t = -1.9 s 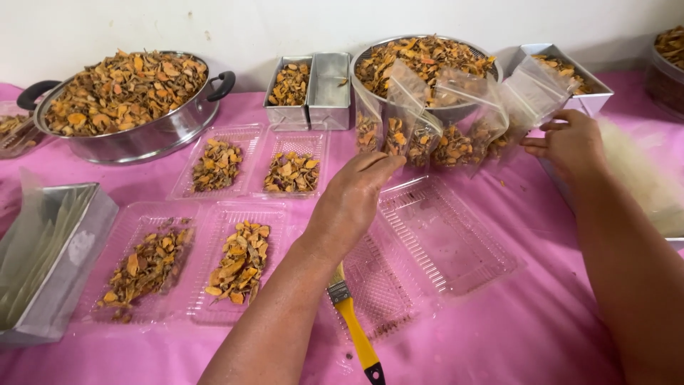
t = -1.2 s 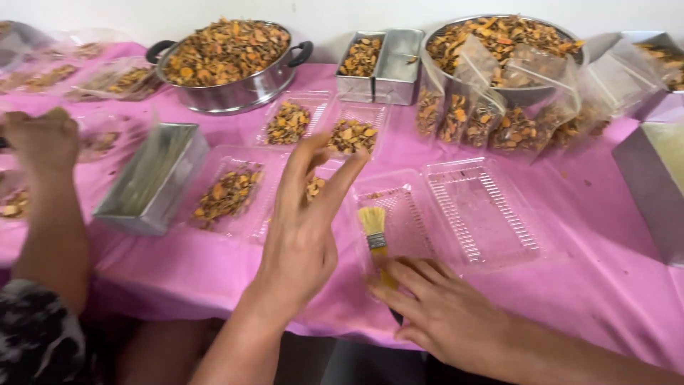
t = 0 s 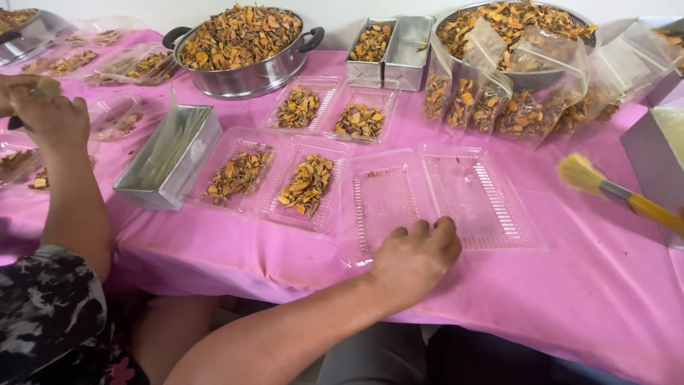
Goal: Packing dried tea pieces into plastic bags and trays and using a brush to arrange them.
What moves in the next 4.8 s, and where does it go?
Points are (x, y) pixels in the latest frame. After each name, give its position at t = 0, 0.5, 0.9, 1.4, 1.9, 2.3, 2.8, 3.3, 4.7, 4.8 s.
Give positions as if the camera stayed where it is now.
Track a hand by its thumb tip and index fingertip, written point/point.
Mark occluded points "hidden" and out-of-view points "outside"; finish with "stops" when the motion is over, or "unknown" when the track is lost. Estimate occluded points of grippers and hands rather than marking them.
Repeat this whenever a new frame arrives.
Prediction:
yellow-handled paintbrush: (644, 206) (447, 291) (374, 225) (623, 312) (666, 327) (667, 333) (677, 325) (605, 218) (450, 185) (459, 187)
empty clear clamshell tray: (433, 205) (395, 125) (257, 94) (302, 114) (313, 110) (329, 105) stops
clear clamshell tray with dried tea pieces: (271, 180) (271, 180) (278, 181) (425, 237) (455, 235) (458, 233) (462, 226) (462, 226) (488, 226) (490, 228)
large round orange tea slice: hidden hidden hidden (364, 229) (392, 227) (395, 225) (399, 223) (399, 223) (422, 215) (422, 215)
left hand: (443, 245)/(445, 244) (365, 165)/(382, 155) (229, 138)/(258, 127) (292, 145)/(307, 137) (315, 147)/(318, 133) (322, 138)/(332, 130) (335, 123)/(372, 107) (382, 180)/(389, 157) (400, 276)/(408, 270) (402, 275)/(409, 270)
right hand: (675, 233)/(651, 230) (413, 332)/(401, 328) (341, 242)/(330, 243) (542, 332)/(518, 317) (579, 331)/(555, 314) (574, 333)/(553, 318) (576, 319)/(563, 286) (616, 257)/(602, 207) (459, 194)/(447, 180) (472, 194)/(461, 186)

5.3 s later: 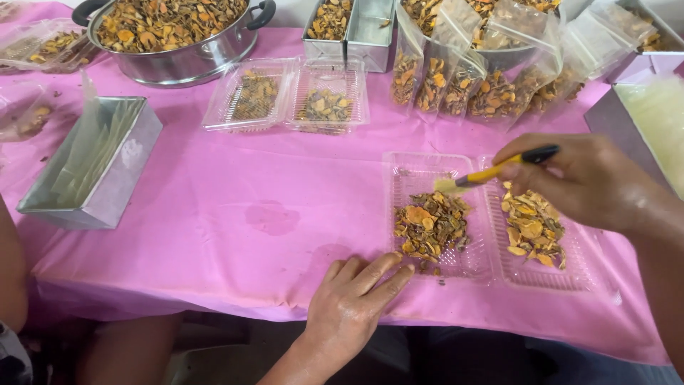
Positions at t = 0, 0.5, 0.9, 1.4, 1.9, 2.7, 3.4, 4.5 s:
yellow-handled paintbrush: (492, 172) (484, 174) (491, 173) (497, 165) (464, 162) (460, 193) (471, 182) (492, 188)
right hand: (505, 175)/(491, 165) (493, 182)/(481, 165) (496, 172)/(489, 172) (502, 157)/(497, 162) (465, 164)/(459, 158) (464, 204)/(447, 192) (477, 187)/(466, 185) (499, 196)/(481, 184)

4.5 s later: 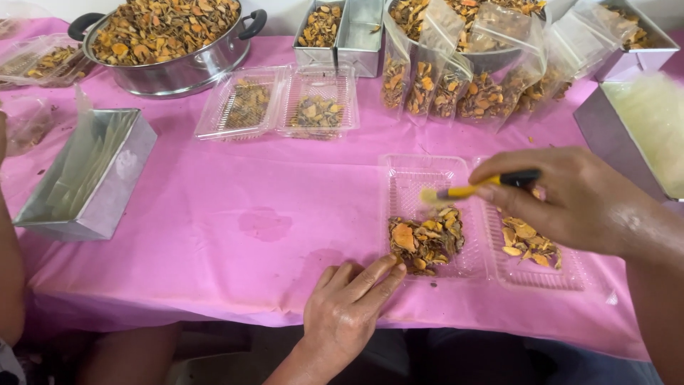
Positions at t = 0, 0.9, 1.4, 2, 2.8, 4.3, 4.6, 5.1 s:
yellow-handled paintbrush: (477, 188) (494, 203) (546, 179) (568, 185) (568, 221) (594, 227) (592, 228) (589, 234)
large round orange tea slice: (403, 236) (403, 236) (403, 236) (412, 217) (425, 191) (437, 178) stops
left hand: (384, 272)/(399, 266) (384, 275)/(399, 267) (405, 274)/(411, 251) (404, 233)/(404, 241) (420, 189)/(421, 155) (396, 243)/(398, 236) (389, 235)/(402, 248) (394, 222)/(408, 235)
right hand: (484, 197)/(466, 185) (496, 215)/(485, 198) (551, 178)/(540, 165) (579, 173)/(567, 177) (589, 228)/(574, 211) (638, 218)/(610, 215) (634, 220)/(607, 216) (628, 227)/(605, 219)

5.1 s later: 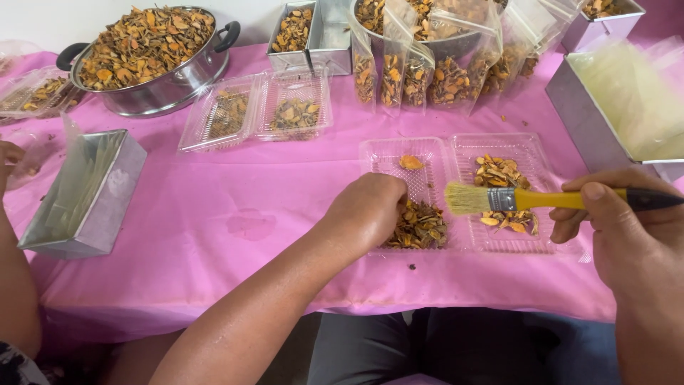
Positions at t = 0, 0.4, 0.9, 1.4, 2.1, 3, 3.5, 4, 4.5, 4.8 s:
yellow-handled paintbrush: (556, 200) (542, 214) (528, 223) (595, 175) (567, 198) (520, 215) (570, 181) (593, 199) (581, 202) (581, 202)
small orange tea slice: hidden (400, 206) (416, 190) (392, 158) (395, 163) stops
small orange-brown tea slice: hidden hidden hidden hidden hidden (418, 188) (413, 168) (408, 163) (404, 159) (404, 159)
left hand: (376, 208)/(390, 219) (402, 203)/(406, 210) (409, 198)/(412, 202) (383, 163)/(389, 169) (393, 192)/(397, 202) (416, 197)/(423, 196) (411, 176)/(411, 176) (401, 172)/(399, 175) (403, 213)/(422, 221) (404, 208)/(428, 211)
right hand: (589, 189)/(570, 184) (572, 204)/(553, 201) (549, 215)/(533, 210) (651, 166)/(624, 177) (625, 193)/(600, 191) (557, 208)/(540, 202) (622, 173)/(590, 181) (650, 194)/(620, 192) (638, 196)/(606, 192) (640, 194)/(608, 193)

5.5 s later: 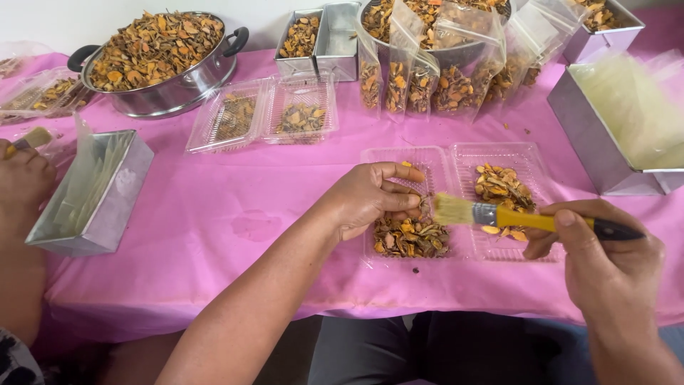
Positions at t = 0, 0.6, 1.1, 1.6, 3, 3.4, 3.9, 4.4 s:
yellow-handled paintbrush: (531, 220) (568, 212) (571, 222) (565, 227) (540, 212) (544, 224) (565, 228) (570, 229)
thin brown tea piece: (424, 199) (404, 142) hidden hidden hidden hidden hidden hidden
small yellow tea piece: hidden hidden hidden hidden (423, 209) (401, 164) hidden hidden
left hand: (415, 204)/(423, 182) (394, 153)/(402, 142) (386, 187)/(396, 196) (391, 231)/(412, 230) (420, 213)/(422, 209) (399, 164)/(401, 162) (398, 179)/(397, 190) (399, 190)/(416, 201)
right hand: (563, 216)/(547, 212) (613, 208)/(592, 203) (621, 218)/(600, 212) (616, 223)/(594, 216) (576, 220)/(557, 211) (583, 222)/(562, 213) (611, 228)/(592, 218) (618, 226)/(595, 219)

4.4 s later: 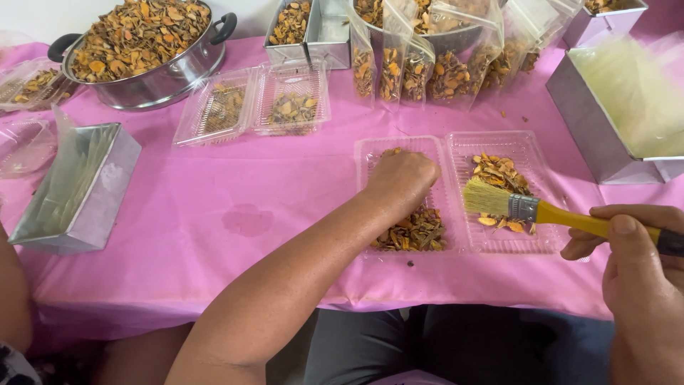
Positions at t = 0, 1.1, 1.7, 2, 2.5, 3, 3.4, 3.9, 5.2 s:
yellow-handled paintbrush: (572, 219) (560, 212) (558, 217) (561, 217) (517, 237) (524, 226) (554, 223) (563, 226) (543, 222)
orange dried tea piece: hidden hidden hidden hidden (419, 197) (427, 191) (398, 146) (399, 158) (399, 158)
left hand: (396, 180)/(413, 191) (386, 147)/(385, 158) (377, 217)/(396, 224) (376, 218)/(396, 220) (418, 203)/(419, 209) (417, 198)/(424, 193) (386, 141)/(390, 155) (390, 209)/(394, 219) (406, 211)/(408, 211)
right hand: (622, 216)/(598, 209) (604, 211)/(587, 203) (612, 212)/(587, 207) (616, 210)/(592, 206) (551, 237)/(532, 230) (570, 225)/(548, 218) (605, 220)/(582, 213) (614, 225)/(590, 215) (571, 220)/(552, 215)

